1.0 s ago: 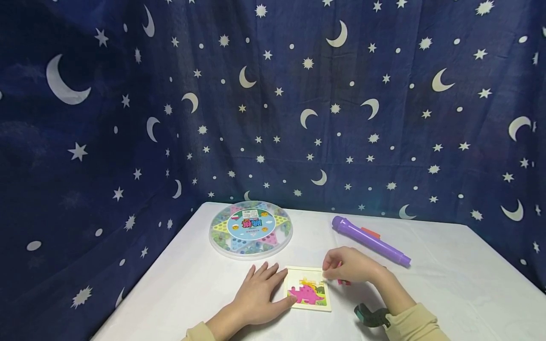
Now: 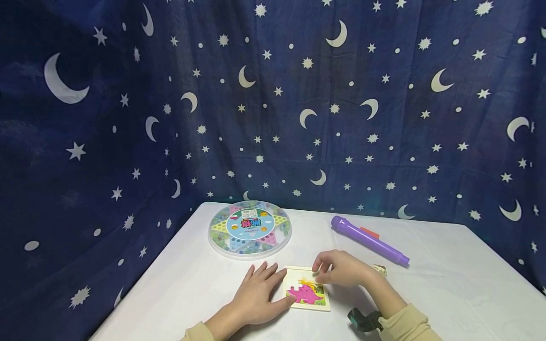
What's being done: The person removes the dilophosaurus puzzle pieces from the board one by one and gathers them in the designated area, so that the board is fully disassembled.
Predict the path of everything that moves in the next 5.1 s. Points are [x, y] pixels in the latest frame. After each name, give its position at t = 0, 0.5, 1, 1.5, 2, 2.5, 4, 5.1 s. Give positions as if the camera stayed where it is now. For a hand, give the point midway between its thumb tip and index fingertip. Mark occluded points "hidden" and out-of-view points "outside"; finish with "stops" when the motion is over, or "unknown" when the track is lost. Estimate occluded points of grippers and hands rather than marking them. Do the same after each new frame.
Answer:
right hand: [318, 280] [314, 282] [312, 283] [312, 284] [312, 285] [312, 283] [306, 279] [317, 274]

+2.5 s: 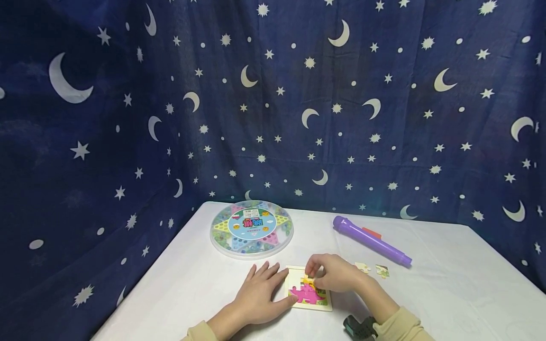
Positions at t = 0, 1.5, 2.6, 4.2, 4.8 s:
pink and yellow puzzle piece: [308, 284] [308, 283] [316, 282] [354, 277] [363, 281]
right hand: [314, 282] [308, 279] [319, 274] [361, 275] [370, 278]

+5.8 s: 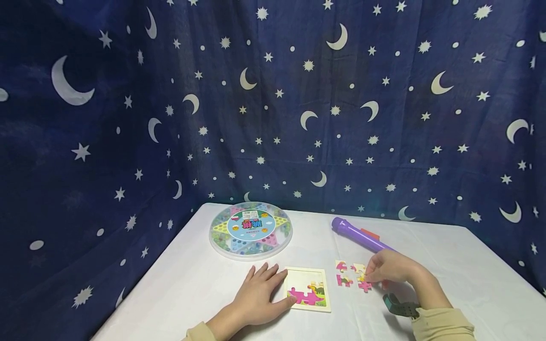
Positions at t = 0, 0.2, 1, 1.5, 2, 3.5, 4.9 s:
right hand: [372, 282] [372, 282] [362, 277] [352, 278] [344, 277] [327, 285] [320, 292]

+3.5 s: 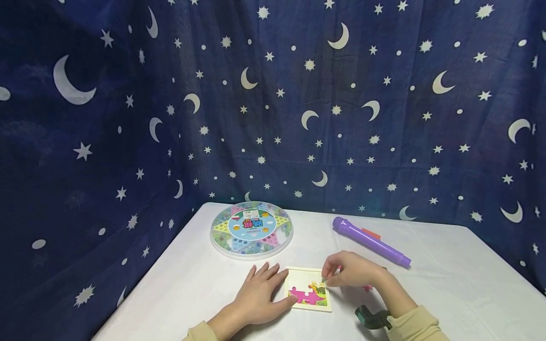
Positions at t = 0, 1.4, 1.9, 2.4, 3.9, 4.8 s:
yellow and green puzzle piece: [318, 288] [318, 287] [318, 286] [318, 285] [318, 282] [343, 277]
right hand: [328, 285] [321, 292] [321, 293] [321, 291] [323, 287] [344, 277]

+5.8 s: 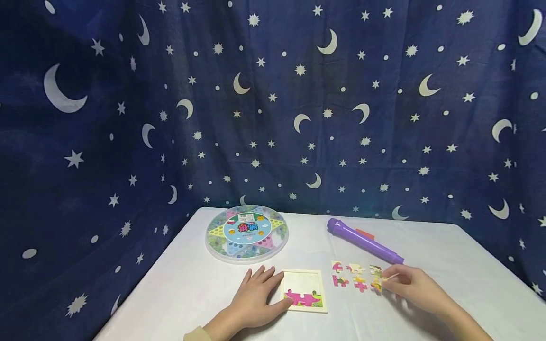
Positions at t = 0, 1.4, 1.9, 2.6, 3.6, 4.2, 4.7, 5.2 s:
right hand: [385, 283] [386, 289] [376, 285] [324, 287] [299, 293] [293, 298] stops

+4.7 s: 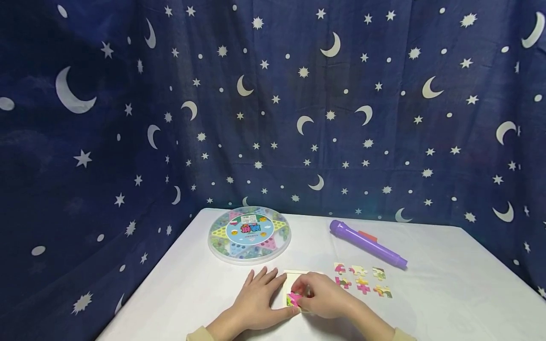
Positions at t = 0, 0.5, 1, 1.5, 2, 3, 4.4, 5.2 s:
pink and green corner puzzle piece: [293, 299] [294, 298] [294, 298] [294, 298] [295, 298] [300, 295] [299, 295] [320, 277]
right hand: [299, 302] [299, 299] [298, 298] [297, 298] [298, 298] [301, 299] [299, 297] [322, 276]

